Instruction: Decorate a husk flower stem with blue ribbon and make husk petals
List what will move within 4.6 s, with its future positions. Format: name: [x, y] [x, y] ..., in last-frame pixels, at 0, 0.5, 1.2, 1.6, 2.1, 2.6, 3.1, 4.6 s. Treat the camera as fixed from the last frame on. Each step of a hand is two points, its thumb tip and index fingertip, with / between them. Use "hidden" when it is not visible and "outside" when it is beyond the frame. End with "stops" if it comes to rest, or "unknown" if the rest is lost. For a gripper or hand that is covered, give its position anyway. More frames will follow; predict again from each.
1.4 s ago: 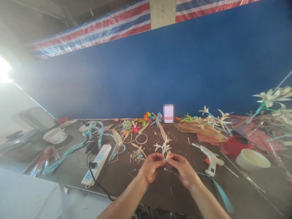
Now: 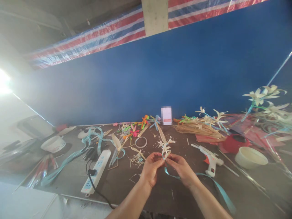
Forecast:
husk flower stem: [164, 150] [164, 150] [163, 147] [170, 157] [180, 166] [164, 151] [170, 153] [167, 150]
light blue ribbon: [212, 179] [211, 180] [208, 187] [204, 205] [193, 161] [193, 166] [179, 185] [192, 168]
left hand: [164, 161]/[161, 156] [165, 160]/[162, 156] [162, 155]/[159, 149] [166, 159]/[169, 150] [171, 174]/[169, 151] [162, 160]/[159, 151] [167, 163]/[163, 154] [167, 159]/[165, 156]
right hand: [167, 159]/[165, 161] [167, 160]/[168, 163] [175, 174]/[169, 168] [183, 160]/[179, 165] [175, 143]/[175, 144] [177, 170]/[165, 161] [171, 161]/[168, 161] [168, 158]/[169, 160]

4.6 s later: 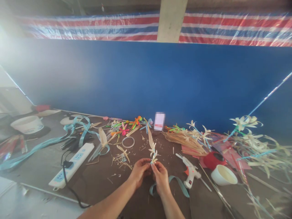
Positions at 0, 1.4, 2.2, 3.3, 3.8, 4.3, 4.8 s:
husk flower stem: [153, 156] [153, 158] [153, 158] [152, 157] [151, 158] [150, 158] [148, 159]

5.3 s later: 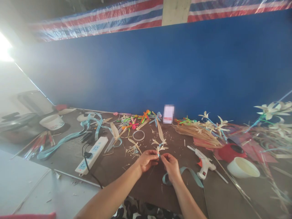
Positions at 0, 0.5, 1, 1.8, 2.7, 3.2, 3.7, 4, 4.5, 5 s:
husk flower stem: [158, 150] [158, 150] [158, 149] [159, 148] [157, 146] [156, 147] [155, 147] [156, 147] [147, 136] [155, 141]
light blue ribbon: [184, 168] [183, 169] [184, 169] [185, 169] [185, 169] [184, 168] [186, 168] [187, 168] [156, 156] [167, 171]
left hand: [159, 157]/[158, 154] [158, 156]/[158, 154] [158, 156]/[158, 154] [161, 154]/[160, 154] [160, 155]/[159, 153] [159, 155]/[159, 153] [160, 155]/[159, 154] [161, 154]/[160, 154] [151, 140]/[151, 140] [155, 149]/[155, 149]
right hand: [162, 156]/[162, 158] [162, 155]/[162, 158] [162, 155]/[162, 157] [163, 156]/[162, 159] [162, 159]/[160, 160] [162, 160]/[158, 159] [162, 163]/[157, 157] [163, 164]/[158, 156] [168, 178]/[161, 158] [172, 157]/[164, 149]

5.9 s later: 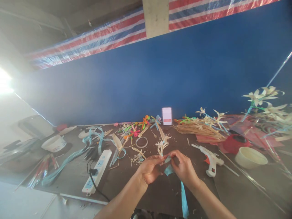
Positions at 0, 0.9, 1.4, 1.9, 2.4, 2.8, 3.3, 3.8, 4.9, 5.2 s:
husk flower stem: [162, 149] [166, 152] [167, 152] [165, 151] [166, 152] [168, 153] [169, 153] [169, 154] [168, 154] [167, 150]
light blue ribbon: [182, 182] [177, 181] [178, 182] [180, 182] [179, 183] [180, 183] [177, 191] [177, 192] [178, 194] [179, 185]
left hand: [163, 158]/[163, 158] [169, 165]/[168, 161] [169, 165]/[169, 161] [167, 162]/[167, 161] unknown
right hand: [173, 159]/[171, 159] [178, 160]/[175, 162] [176, 159]/[173, 158] [177, 161]/[177, 162] [176, 164]/[175, 165] [180, 159]/[175, 161] [174, 165]/[169, 158] [174, 167]/[170, 163] [174, 169]/[167, 161] [181, 166]/[174, 165]

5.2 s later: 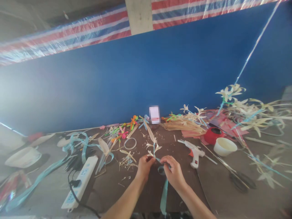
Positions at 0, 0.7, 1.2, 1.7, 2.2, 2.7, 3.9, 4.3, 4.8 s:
light blue ribbon: [166, 184] [163, 177] [163, 178] [164, 179] [163, 181] [163, 181] [163, 178] stops
right hand: [167, 165]/[161, 164] [158, 154]/[155, 153] [157, 155]/[156, 158] [157, 156]/[157, 160] [158, 156]/[158, 159] [159, 157]/[159, 159] [159, 155]/[158, 157] [159, 154]/[159, 158] [160, 154]/[160, 158]

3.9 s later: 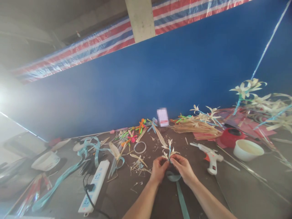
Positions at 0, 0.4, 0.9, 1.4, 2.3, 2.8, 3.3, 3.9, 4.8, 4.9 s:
husk flower stem: [169, 153] [171, 152] [171, 153] [171, 154] [169, 156] [165, 157] stops
light blue ribbon: [178, 184] [178, 182] [179, 184] [179, 186] [181, 187] [180, 187] [180, 191] stops

